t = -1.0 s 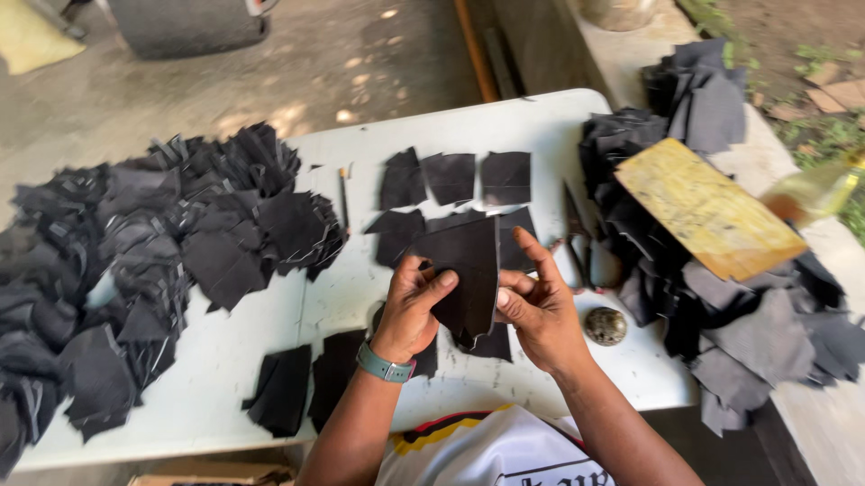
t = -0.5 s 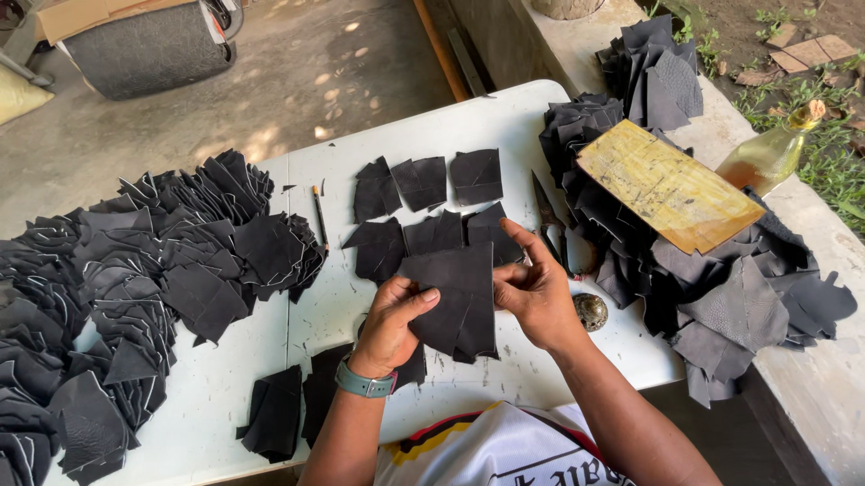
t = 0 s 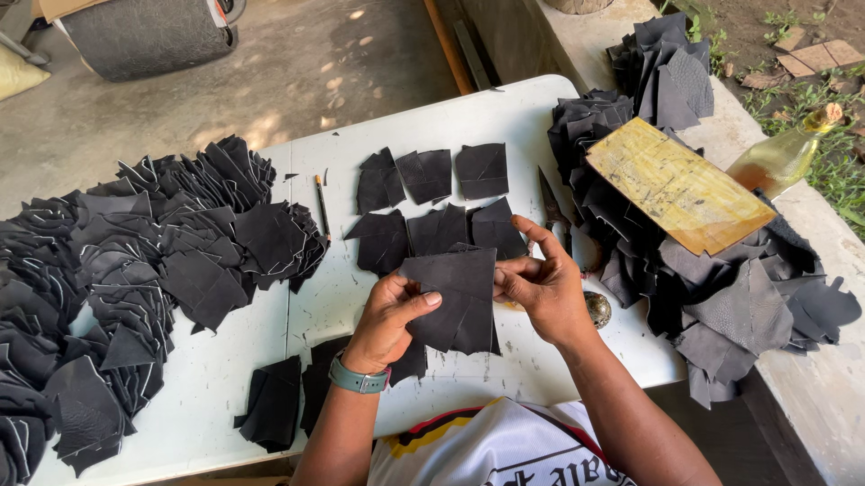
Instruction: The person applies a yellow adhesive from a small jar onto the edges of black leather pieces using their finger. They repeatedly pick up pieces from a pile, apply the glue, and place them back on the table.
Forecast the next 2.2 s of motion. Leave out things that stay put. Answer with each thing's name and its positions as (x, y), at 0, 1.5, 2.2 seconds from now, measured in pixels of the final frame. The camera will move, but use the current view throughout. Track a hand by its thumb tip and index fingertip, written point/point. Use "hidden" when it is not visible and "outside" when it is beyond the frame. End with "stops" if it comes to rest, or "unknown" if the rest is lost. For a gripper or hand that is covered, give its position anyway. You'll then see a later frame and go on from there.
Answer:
left hand: (436, 298)/(434, 284) (432, 278)/(415, 263) (445, 314)/(443, 278)
right hand: (497, 275)/(516, 225) (508, 313)/(536, 239) (514, 307)/(522, 240)

